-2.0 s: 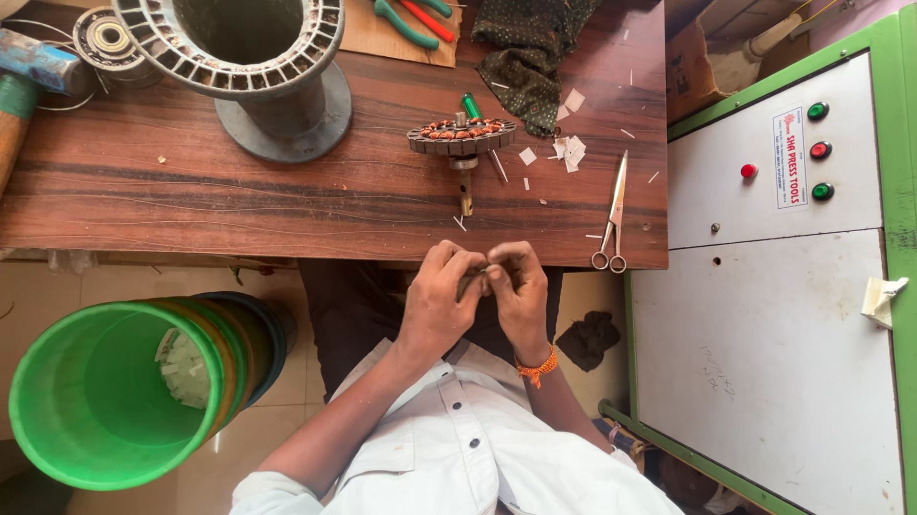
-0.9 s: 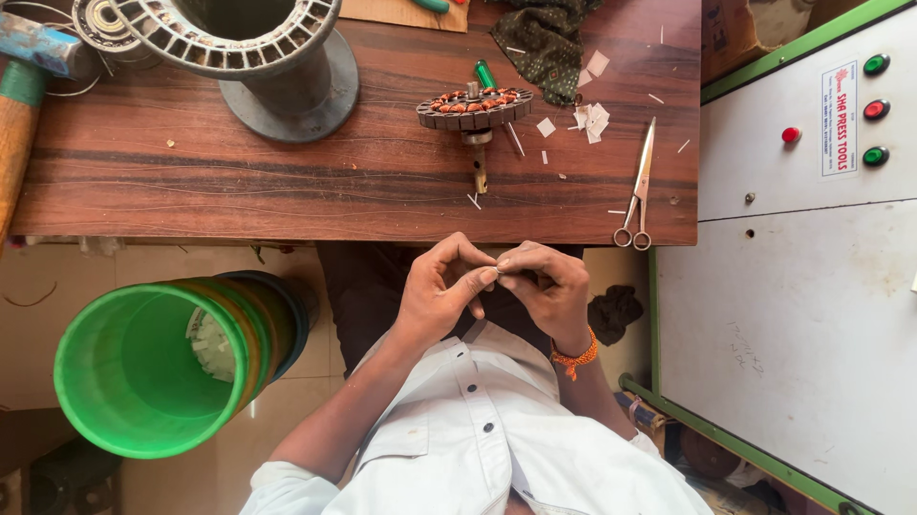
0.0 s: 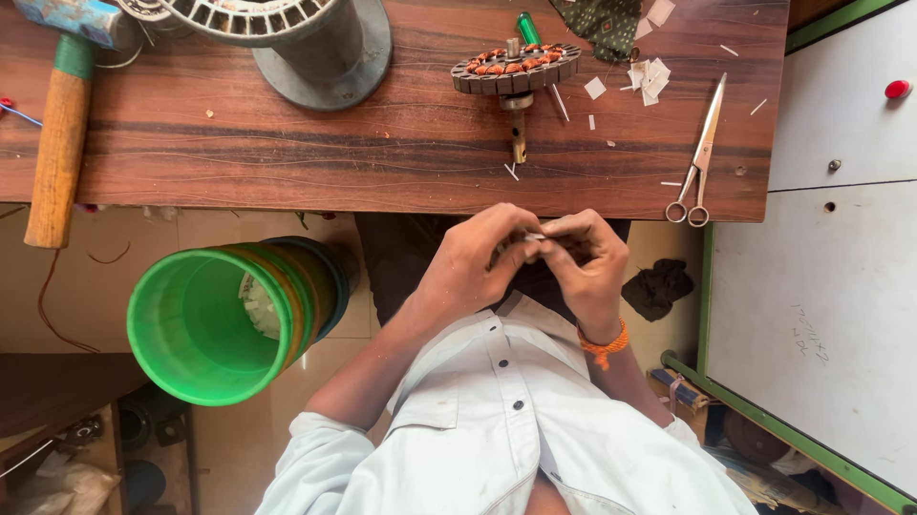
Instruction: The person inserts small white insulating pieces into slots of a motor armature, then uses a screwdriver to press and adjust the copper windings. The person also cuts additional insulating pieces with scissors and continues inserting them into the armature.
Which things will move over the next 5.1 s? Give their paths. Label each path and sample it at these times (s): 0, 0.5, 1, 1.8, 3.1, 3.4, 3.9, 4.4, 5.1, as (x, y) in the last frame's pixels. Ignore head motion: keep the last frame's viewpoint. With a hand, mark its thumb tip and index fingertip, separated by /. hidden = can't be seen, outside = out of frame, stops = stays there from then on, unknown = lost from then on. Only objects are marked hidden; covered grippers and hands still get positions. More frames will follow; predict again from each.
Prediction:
motor armature with copper windings: (516, 72) (516, 72) (516, 72) (520, 88) (532, 72) (530, 75) (518, 87) (535, 90) (545, 87)
small white insulating piece: (534, 236) (570, 229) (601, 222) (577, 125) (574, 67) (551, 72) (542, 96) (547, 105) (555, 98)
left hand: (540, 247)/(538, 227) (543, 241)/(532, 231) (511, 147)/(528, 74) (521, 93)/(516, 48) (533, 72)/(531, 48) (533, 71)/(532, 48) (530, 98)/(541, 62) (536, 116)/(540, 86) (540, 113)/(543, 82)
right hand: (544, 241)/(549, 231) (552, 234)/(550, 233) (606, 227)/(606, 223) (586, 117)/(590, 117) (581, 64)/(585, 64) (560, 73)/(558, 69) (551, 94)/(556, 85) (561, 102)/(564, 102) (562, 104)/(564, 104)

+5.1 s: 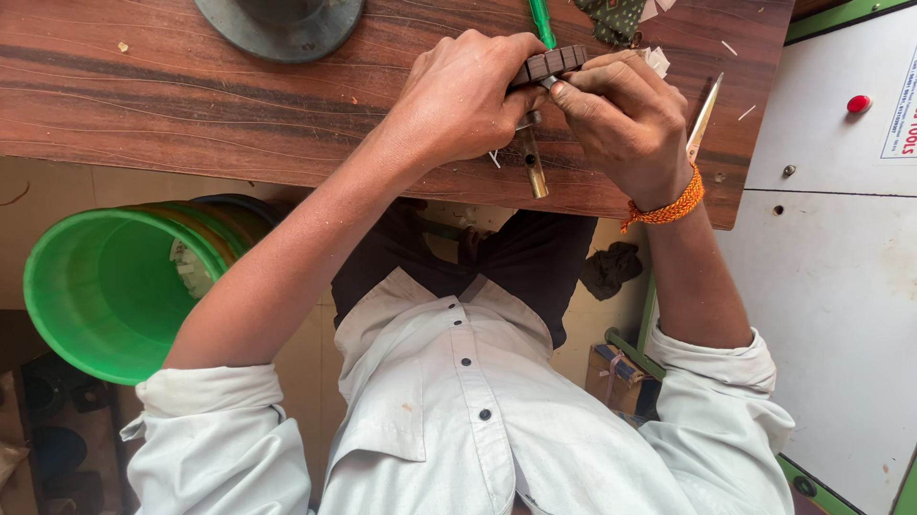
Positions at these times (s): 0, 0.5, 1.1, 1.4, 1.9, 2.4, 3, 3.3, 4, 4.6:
motor armature with copper windings: (542, 67) (547, 66) (545, 66) (543, 63) (549, 56) (542, 93) (515, 107) (523, 115) stops
left hand: (530, 93)/(536, 58) (528, 93)/(535, 58) (520, 86)/(533, 62) (520, 87)/(524, 70) (526, 84)/(526, 62) (518, 108)/(542, 66) (515, 137)/(506, 84) (524, 143)/(507, 91) (518, 136)/(508, 100) (515, 144)/(505, 99)
right hand: (557, 89)/(560, 89) (559, 88)/(556, 84) (559, 100)/(552, 80) (561, 105)/(549, 82) (561, 95)/(562, 81) (535, 115)/(565, 44) (511, 128)/(534, 78) (522, 133)/(545, 99) (523, 138)/(543, 102) (522, 124)/(539, 106)

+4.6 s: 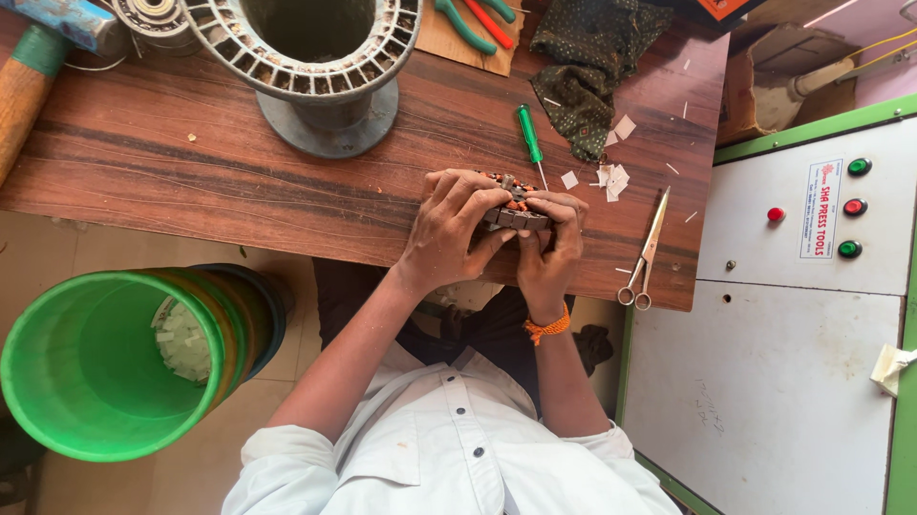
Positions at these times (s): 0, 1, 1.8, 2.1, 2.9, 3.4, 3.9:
green-handled screwdriver: (532, 142) (532, 142) (532, 142) (532, 142) (528, 145) (616, 279) (589, 276)
left hand: (510, 232)/(504, 196) (522, 232)/(508, 198) (518, 232)/(501, 205) (516, 234)/(502, 208) (507, 231)/(490, 201) (496, 225)/(484, 198) (502, 227)/(493, 194)
right hand: (516, 216)/(529, 202) (533, 223)/(539, 199) (530, 233)/(538, 207) (529, 235)/(538, 212) (510, 150)/(534, 151) (585, 272)/(602, 265) (553, 268)/(565, 260)

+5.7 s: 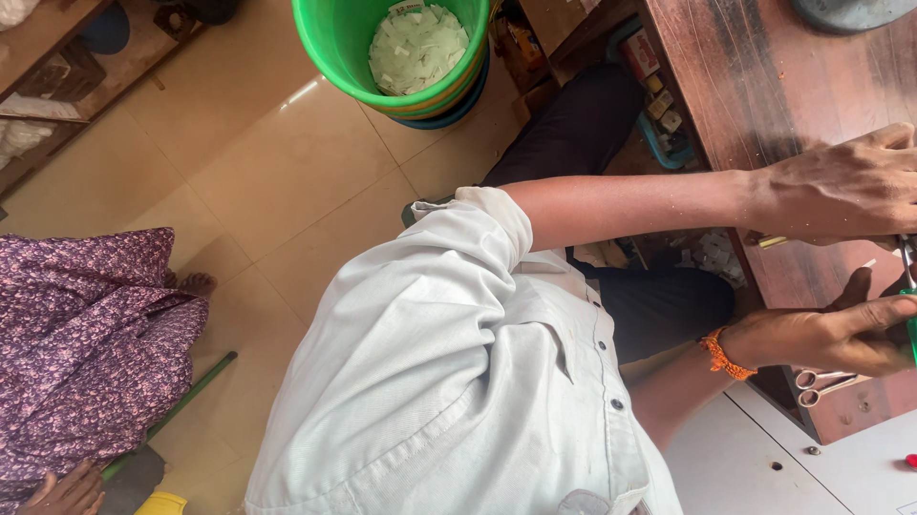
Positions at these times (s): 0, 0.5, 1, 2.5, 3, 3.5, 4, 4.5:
green-handled screwdriver: (910, 290) (916, 270) (912, 242) hidden hidden hidden outside outside
right hand: (900, 307)/outside outside (909, 284)/outside outside (859, 313)/(871, 308) (844, 315)/(848, 312) (792, 321)/(795, 322) (799, 297)/(808, 295)

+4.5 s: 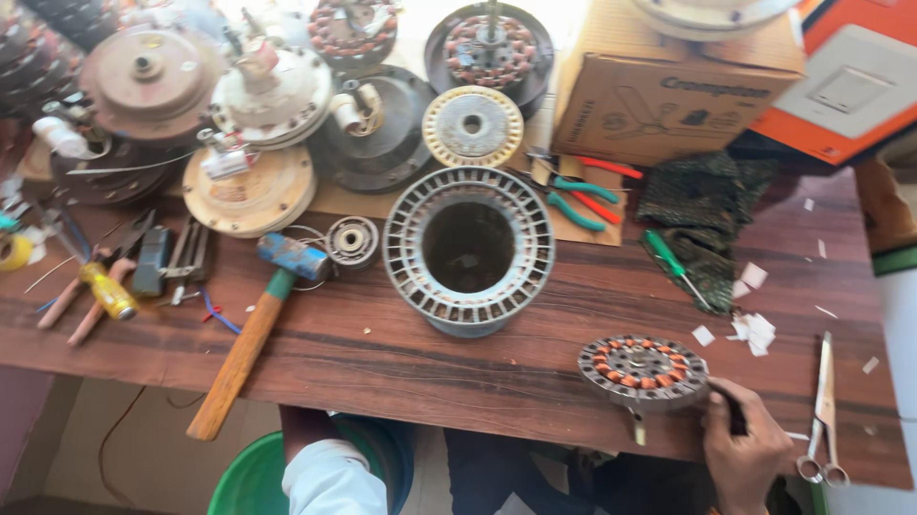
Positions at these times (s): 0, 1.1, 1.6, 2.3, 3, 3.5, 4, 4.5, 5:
smartphone in a dark case: hidden (431, 458) (492, 428) (523, 432) hidden hidden outside stops
dark dotted cloth: (702, 222) (702, 222) (702, 222) (702, 222) (702, 222) (702, 222) (702, 222) (702, 222) (691, 265)
left hand: (316, 334)/(299, 334) (439, 492)/(430, 463) (479, 475)/(476, 432) (511, 502)/(514, 451) outside outside (678, 444)/(653, 432) (655, 382)/(653, 352) (672, 387)/(647, 356)
right hand: (716, 389)/(718, 380) outside/(514, 465) (550, 484)/(541, 432) (592, 489)/(559, 442) outside outside (824, 437)/(794, 425) unknown

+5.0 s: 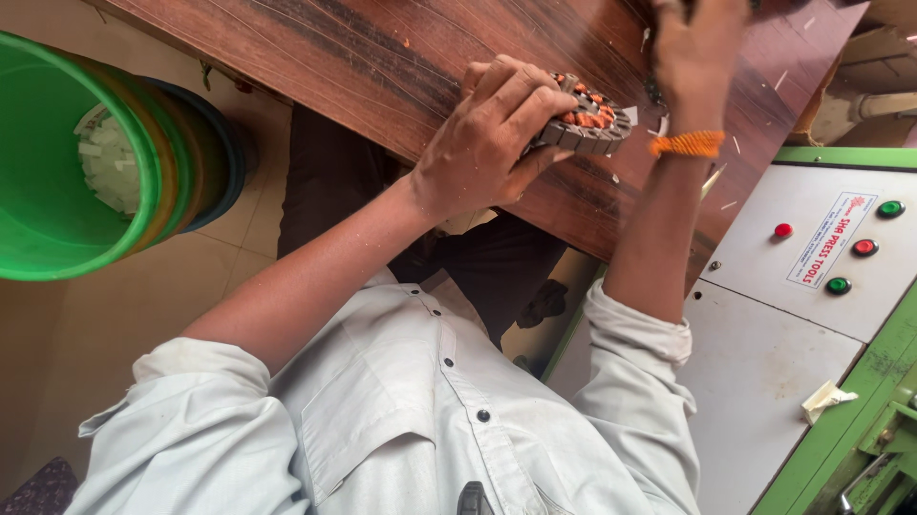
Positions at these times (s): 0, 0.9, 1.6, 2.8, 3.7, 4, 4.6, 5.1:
motor armature with copper windings: (576, 117) (581, 122) (582, 117) (588, 110) (580, 99) (586, 102) (599, 109) (596, 106)
green-handled screwdriver: hidden hidden (860, 70) (602, 198) (651, 177) (675, 174) (647, 220) (679, 239)
dark dotted cloth: (662, 36) (696, 36) (675, 55) hidden hidden hidden hidden hidden
left hand: (573, 153)/(572, 102) (583, 164)/(572, 118) (574, 139)/(572, 103) (558, 125)/(594, 95) (546, 103)/(533, 94) unknown
right hand: outside (833, 28)/(856, 12) (873, 114)/(867, 93) (578, 178)/(602, 159) (626, 159)/(633, 145) (653, 161)/(659, 142) (656, 223)/(643, 198) (691, 234)/(713, 210)

